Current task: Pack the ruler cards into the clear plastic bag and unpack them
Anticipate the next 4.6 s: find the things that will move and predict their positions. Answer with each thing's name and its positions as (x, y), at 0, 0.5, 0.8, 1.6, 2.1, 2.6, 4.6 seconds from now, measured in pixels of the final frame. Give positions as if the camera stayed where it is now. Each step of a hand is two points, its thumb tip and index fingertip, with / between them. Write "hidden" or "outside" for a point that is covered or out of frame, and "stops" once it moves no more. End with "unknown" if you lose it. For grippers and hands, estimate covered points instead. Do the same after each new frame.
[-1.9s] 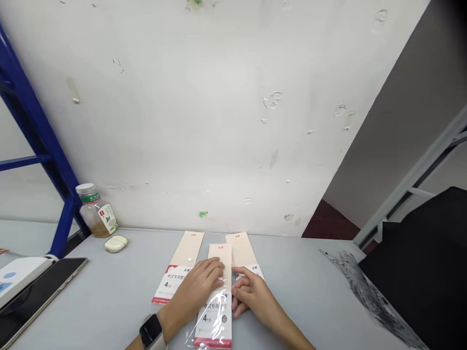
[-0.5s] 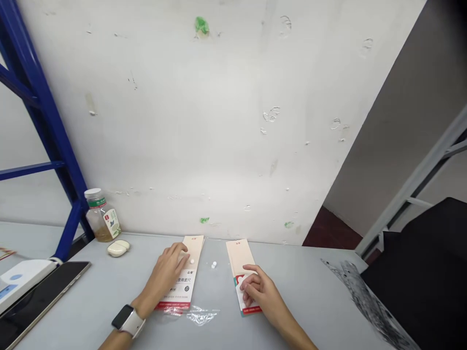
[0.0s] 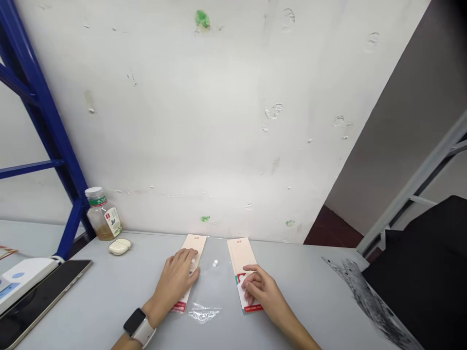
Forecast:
red-label ruler card: (187, 272) (178, 271) (171, 269) stops
red-label ruler card: (245, 274) (247, 273) (247, 273) (253, 278) (242, 292) (229, 292) hidden
clear plastic bag: (185, 276) (177, 275) (170, 273) (170, 273) (170, 273) (170, 273) hidden
clear plastic bag: (209, 280) (209, 280) (209, 280) (208, 288) (210, 295) (210, 297) hidden
left hand: (193, 267)/(199, 256) (185, 264)/(191, 256) (203, 270)/(209, 260) (215, 272)/(215, 276) (218, 276)/(221, 275) (220, 278)/(224, 277) unknown
right hand: (244, 281)/(243, 273) (253, 276)/(250, 268) (255, 299)/(253, 272) (257, 273)/(259, 256) (247, 283)/(247, 269) (239, 287)/(239, 275) (255, 273)/(254, 267)

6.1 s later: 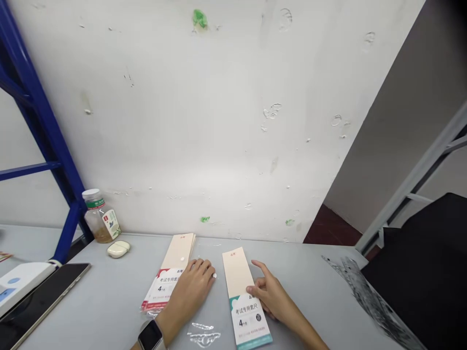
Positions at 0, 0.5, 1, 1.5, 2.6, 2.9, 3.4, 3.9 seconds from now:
teal-label ruler card: (244, 296) (242, 295) (235, 297) (218, 300) (177, 268) (176, 270) (222, 272) (226, 273)
clear plastic bag: (207, 294) (211, 296) (213, 299) (218, 302) (177, 273) (177, 275) (224, 276) (228, 276)
left hand: (215, 273)/(214, 279) (217, 274)/(219, 278) (221, 281)/(223, 284) (224, 286)/(228, 288) (173, 248)/(174, 242) (173, 253)/(170, 251) (217, 279)/(216, 265) (227, 322)/(235, 277)
right hand: (247, 287)/(251, 262) (246, 285)/(245, 270) (244, 291)/(241, 271) (229, 300)/(231, 279) (245, 281)/(247, 262) (244, 280)/(246, 265) (245, 277)/(246, 266) (246, 277)/(246, 266)

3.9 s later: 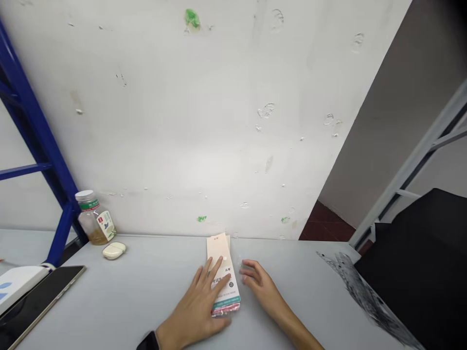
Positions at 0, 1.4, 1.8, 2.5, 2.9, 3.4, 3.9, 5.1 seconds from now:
left hand: (224, 319)/(232, 274) (214, 277)/(213, 259) (205, 274)/(206, 252) (203, 279)/(207, 254) stops
right hand: (243, 275)/(242, 264) (237, 269)/(233, 254) (242, 280)/(242, 253) (240, 281)/(239, 256) unknown

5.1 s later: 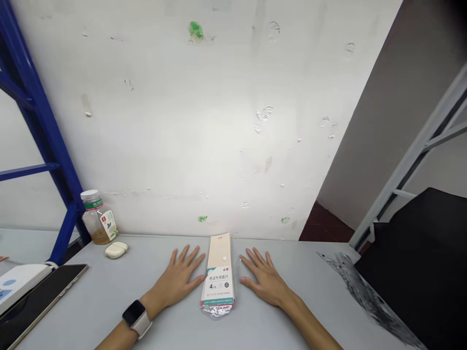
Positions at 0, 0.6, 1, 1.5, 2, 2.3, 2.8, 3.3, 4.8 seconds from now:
teal-label ruler card: (220, 269) (220, 269) (220, 269) (220, 269) (220, 269) (220, 269) (220, 269) (220, 269) (231, 268)

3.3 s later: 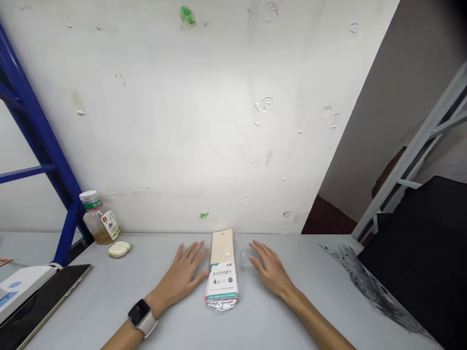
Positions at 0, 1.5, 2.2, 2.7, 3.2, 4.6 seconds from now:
teal-label ruler card: (223, 264) (234, 263) (254, 270) (256, 267) stops
clear plastic bag: (224, 268) (217, 264) (183, 275) stops
left hand: (208, 273)/(212, 250) (210, 264)/(213, 251) (190, 255)/(191, 253) (197, 262)/(197, 254) (199, 263)/(200, 255) unknown
right hand: (250, 259)/(247, 247) (243, 264)/(248, 275) (262, 264)/(275, 273) (260, 261)/(255, 251) (251, 265)/(245, 252) (240, 284)/(230, 269)

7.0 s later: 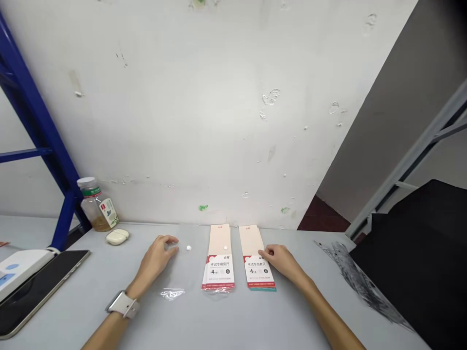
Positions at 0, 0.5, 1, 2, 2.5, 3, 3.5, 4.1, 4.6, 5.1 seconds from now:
red-label ruler card: (220, 258) (220, 258) (220, 258) (220, 256) (242, 251) (256, 257) stops
clear plastic bag: (220, 262) (220, 262) (220, 262) (223, 259) (203, 255) (183, 264) (185, 262) stops
left hand: (177, 246)/(178, 243) (184, 249)/(182, 247) (195, 251)/(198, 248) (211, 261)/(212, 252) (194, 248)/(198, 238) (178, 247)/(180, 242) (192, 250)/(197, 247) (208, 271)/(212, 267) (208, 273)/(213, 263) (208, 257)/(208, 252)
right hand: (261, 252)/(274, 261) (259, 250)/(271, 259) (253, 248)/(255, 257) (233, 259)/(233, 265) (248, 245)/(254, 258) (263, 251)/(272, 261) (258, 247)/(262, 258) (231, 266)/(225, 269) (230, 266)/(225, 262) (229, 274)/(228, 248)

